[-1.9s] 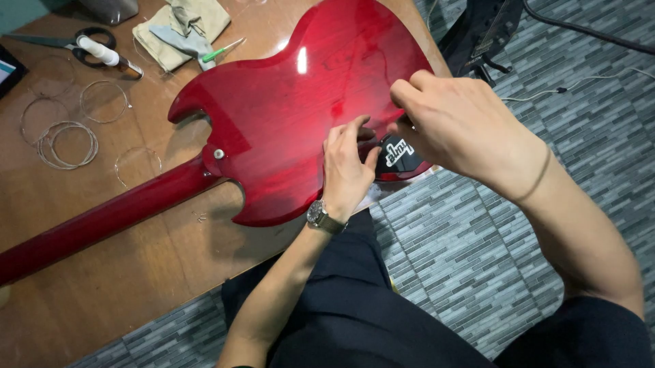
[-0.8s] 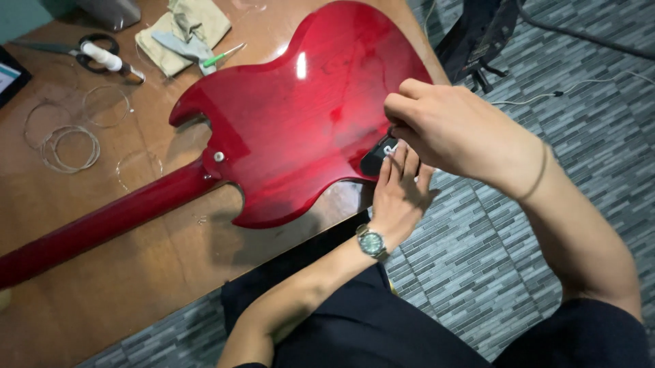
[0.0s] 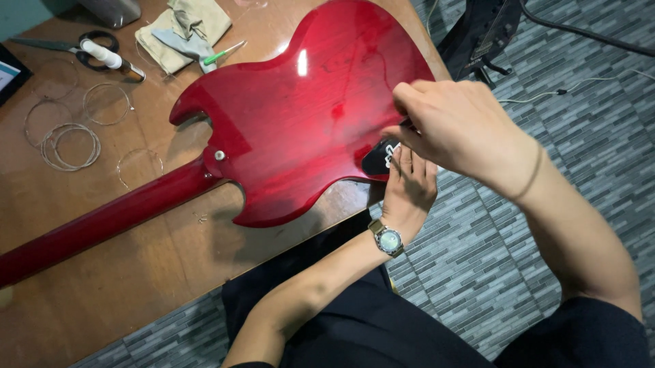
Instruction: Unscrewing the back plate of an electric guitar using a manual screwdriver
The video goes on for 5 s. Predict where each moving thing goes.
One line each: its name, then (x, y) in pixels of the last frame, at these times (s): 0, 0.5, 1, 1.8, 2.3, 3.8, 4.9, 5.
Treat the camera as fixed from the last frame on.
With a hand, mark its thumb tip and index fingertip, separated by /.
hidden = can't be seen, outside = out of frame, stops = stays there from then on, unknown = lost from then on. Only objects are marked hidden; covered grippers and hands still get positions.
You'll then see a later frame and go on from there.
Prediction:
black-handled screwdriver: (406, 124) (405, 120) (410, 120) (410, 117) (444, 118) (424, 187) (471, 165) (478, 157)
small metal screw: (203, 218) (203, 218) (203, 218) (203, 218) hidden (377, 140) (434, 122) (435, 120)
left hand: (424, 171)/(424, 145) (421, 174)/(422, 151) (423, 173)/(425, 148) (421, 174)/(421, 148) (344, 251)/(352, 241) (374, 140)/(378, 135) (425, 127)/(429, 127) (424, 126)/(430, 127)
right hand: (383, 133)/(421, 119) (377, 126)/(415, 109) (384, 132)/(423, 108) (381, 130)/(428, 110) (448, 107)/(460, 99) (428, 210)/(425, 187) (464, 179)/(474, 159) (477, 167)/(491, 146)

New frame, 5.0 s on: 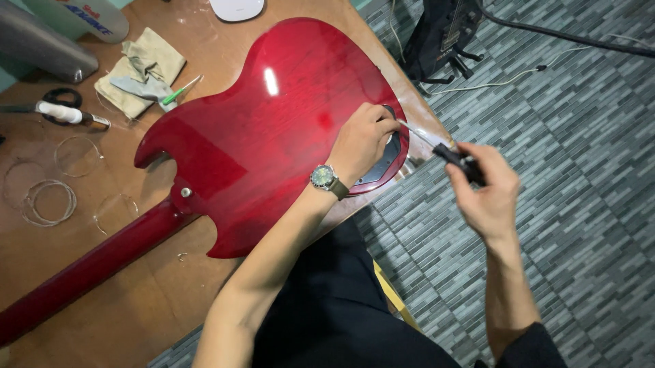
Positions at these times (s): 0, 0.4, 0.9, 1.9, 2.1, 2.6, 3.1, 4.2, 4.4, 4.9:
black-handled screwdriver: (447, 154) (458, 122) (446, 116) (430, 106) (416, 106) (405, 110) (411, 106) (419, 106) stops
left hand: (392, 130)/(398, 130) (385, 129)/(395, 115) (384, 126)/(393, 111) (386, 126)/(393, 116) (386, 127)/(393, 115) (384, 125)/(393, 116) (409, 170)/(390, 128) (383, 169)/(391, 132) (392, 168)/(391, 132) (389, 166)/(393, 131)
right hand: (448, 165)/(458, 143) (467, 125)/(494, 105) (449, 118)/(472, 91) (426, 110)/(447, 93) (412, 105)/(415, 81) (405, 121)/(422, 98) (407, 108)/(433, 95) (418, 114)/(426, 79) (412, 116)/(430, 96) (396, 117)/(434, 97)

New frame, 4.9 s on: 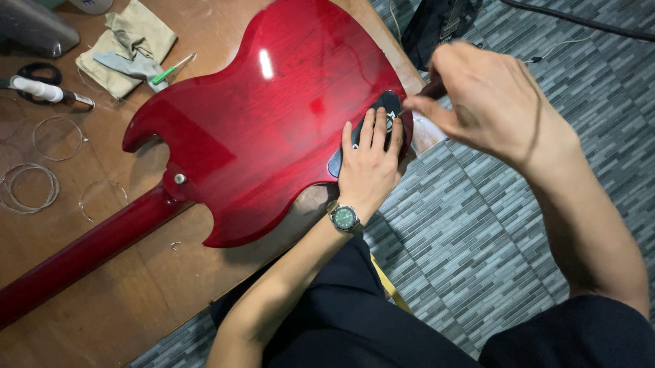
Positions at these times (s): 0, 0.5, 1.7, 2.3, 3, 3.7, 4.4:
left hand: (391, 156)/(397, 120) (400, 159)/(393, 129) (389, 173)/(385, 152) (372, 163)/(383, 151) (370, 168)/(383, 150) (377, 169)/(384, 151) (375, 170)/(383, 151)
right hand: (405, 104)/(445, 84) (423, 79)/(433, 68) (427, 103)/(421, 71) (396, 95)/(443, 80) (428, 99)/(421, 82) (415, 95)/(420, 73) (413, 91)/(430, 75)

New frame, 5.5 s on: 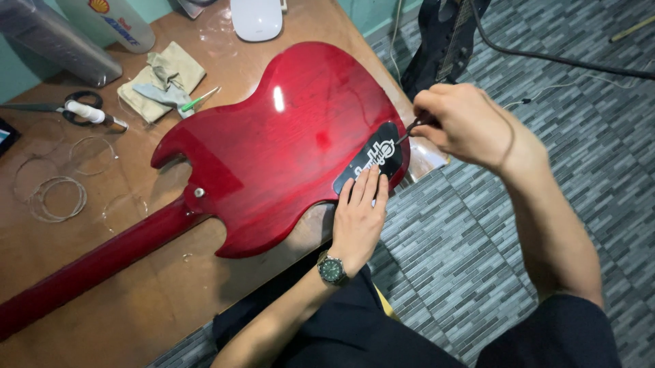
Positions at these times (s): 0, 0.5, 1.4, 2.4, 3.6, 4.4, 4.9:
black-handled screwdriver: (418, 123) (389, 145) (366, 151) (363, 151) (364, 149) (359, 148) (357, 148)
left hand: (379, 200)/(383, 177) (363, 209)/(350, 174) (354, 211)/(348, 175) (357, 211)/(348, 165) (355, 207)/(345, 171) (353, 208)/(346, 173) (379, 195)/(384, 177)
right hand: (417, 132)/(420, 118) (392, 149)/(388, 137) (375, 152)/(367, 146) (371, 147)/(359, 150) (361, 163)/(360, 131) (353, 154)/(363, 135) (359, 155)/(354, 138)

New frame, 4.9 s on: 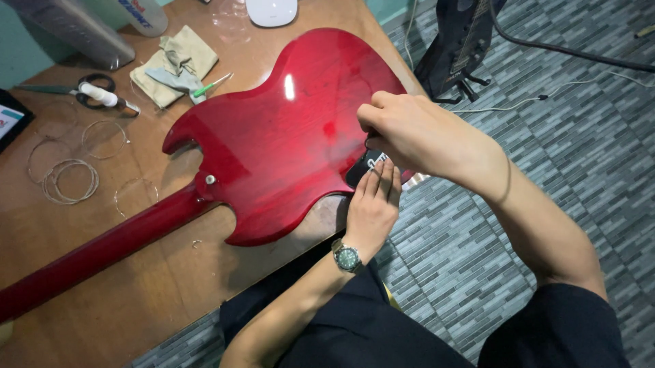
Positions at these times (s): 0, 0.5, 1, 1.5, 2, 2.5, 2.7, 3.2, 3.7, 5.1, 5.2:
black-handled screwdriver: (372, 137) (378, 137) (439, 149) (413, 181) (451, 172) (451, 172) (449, 174) (449, 175) (450, 175) (462, 172) (462, 171)
small metal screw: (193, 244) (193, 244) (193, 244) (263, 212) (330, 180) (393, 151) (410, 162) (408, 166) stops
left hand: (391, 187)/(397, 169) (393, 188)/(396, 170) (200, 262)/(200, 257) (190, 247)/(190, 242) (300, 191)/(298, 182) (390, 154)/(393, 150) (405, 166)/(409, 162) (404, 171)/(407, 167) (396, 177)/(399, 178) (402, 168)/(404, 168) (402, 167)/(405, 169)
right hand: (374, 145)/(370, 127) (376, 147)/(379, 130) (459, 138)/(453, 140) (430, 172)/(418, 173) (472, 168)/(458, 167) (471, 170)/(457, 169) (468, 171)/(457, 171) (465, 171)/(455, 171) (470, 173)/(463, 174) (469, 168)/(481, 168) (470, 166)/(481, 167)

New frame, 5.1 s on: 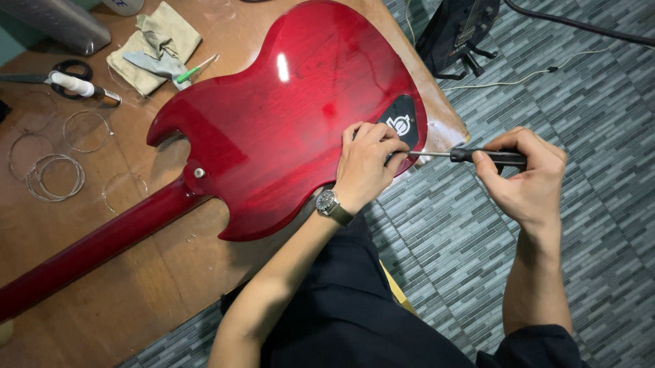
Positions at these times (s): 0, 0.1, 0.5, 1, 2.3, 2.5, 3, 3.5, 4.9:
black-handled screwdriver: (469, 155) (469, 155) (457, 146) (439, 135) (431, 135) (432, 131) (436, 131) (425, 134) (420, 145)
left hand: (404, 152)/(406, 152) (404, 152)/(407, 153) (405, 153)/(407, 152) (396, 153)/(400, 143) (399, 165)/(401, 150) stops
right hand: (477, 151)/(490, 151) (478, 149)/(490, 150) (463, 142)/(472, 145) (421, 146)/(447, 129) (424, 145)/(429, 124) (432, 148)/(434, 116) (426, 150)/(434, 120) (409, 138)/(447, 126) (415, 143)/(433, 128)

